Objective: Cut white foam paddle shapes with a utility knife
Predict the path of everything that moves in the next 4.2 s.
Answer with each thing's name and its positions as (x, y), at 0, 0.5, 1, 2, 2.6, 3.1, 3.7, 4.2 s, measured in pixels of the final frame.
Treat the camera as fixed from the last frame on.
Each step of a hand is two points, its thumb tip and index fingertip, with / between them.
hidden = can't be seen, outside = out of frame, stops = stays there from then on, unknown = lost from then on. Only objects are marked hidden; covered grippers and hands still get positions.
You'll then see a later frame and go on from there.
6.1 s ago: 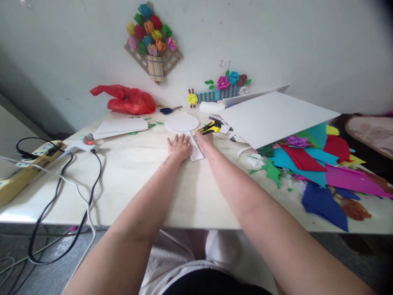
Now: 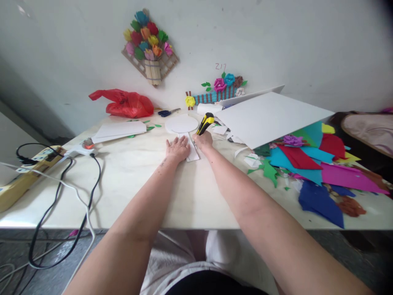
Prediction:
white foam paddle with round head: (184, 130) (183, 130) (181, 130) (179, 129) (184, 125) (195, 117) (199, 112) (198, 114)
yellow and black utility knife: (205, 124) (203, 122) (200, 120) hidden (208, 131) (214, 133) stops

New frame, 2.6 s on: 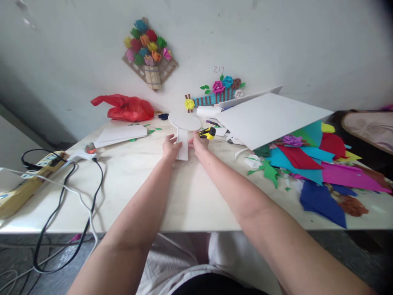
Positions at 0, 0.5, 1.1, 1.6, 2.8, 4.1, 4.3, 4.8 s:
white foam paddle with round head: (184, 128) (195, 120) (198, 114) (198, 117) (185, 116) (178, 113) (177, 112) (180, 113)
yellow and black utility knife: (208, 134) (214, 136) (214, 136) (214, 136) (196, 141) (196, 153) (197, 152) (195, 141)
left hand: (182, 144)/(175, 135) (186, 139)/(180, 134) (187, 139)/(183, 134) (186, 139)/(191, 139) (173, 134)/(180, 137) unknown

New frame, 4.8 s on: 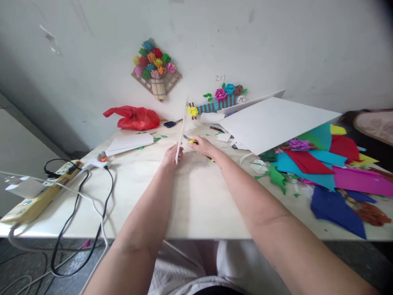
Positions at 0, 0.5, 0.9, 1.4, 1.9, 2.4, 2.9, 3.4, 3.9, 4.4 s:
white foam paddle with round head: (185, 121) (184, 125) (184, 126) (186, 126) (188, 126) (190, 126) (192, 126) (194, 125) (197, 124) (201, 127)
yellow and black utility knife: (200, 147) (194, 146) (194, 146) (194, 146) (198, 144) (197, 145) (199, 144) (203, 143) (204, 142) (208, 140)
left hand: (181, 143)/(181, 144) (184, 142)/(181, 147) (184, 142)/(181, 147) (185, 142)/(182, 147) (185, 143)/(183, 147) (186, 144)/(183, 149) (186, 143)/(184, 148) (188, 142)/(187, 147) stops
right hand: (188, 145)/(189, 143) (185, 150)/(185, 148) (185, 150)/(186, 148) (185, 149)/(187, 146) (189, 147)/(191, 144) (189, 149)/(189, 147) (191, 148)/(191, 145) (194, 145)/(196, 142) (194, 145)/(197, 142) (199, 142)/(201, 140)

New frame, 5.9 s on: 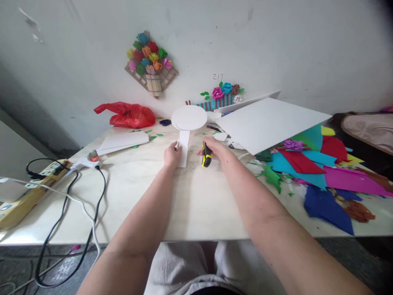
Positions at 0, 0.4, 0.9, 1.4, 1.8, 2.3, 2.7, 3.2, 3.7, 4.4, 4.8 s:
white foam paddle with round head: (187, 125) (189, 135) (189, 136) (189, 136) (189, 136) (187, 138) stops
yellow and black utility knife: (206, 156) (200, 152) (197, 148) (193, 144) (200, 146) (215, 135) (213, 135) (210, 136) stops
left hand: (180, 148)/(177, 143) (190, 143)/(189, 152) (203, 148)/(194, 155) (195, 141)/(188, 151) (190, 142)/(189, 148) (192, 154)/(187, 148) (193, 155)/(189, 147) (195, 155)/(191, 148) (190, 154)/(190, 147) unknown
right hand: (202, 139)/(202, 139) (204, 135)/(206, 131) (208, 129)/(204, 131) (209, 137)/(211, 127) (196, 139)/(198, 136) (198, 138)/(202, 137) unknown

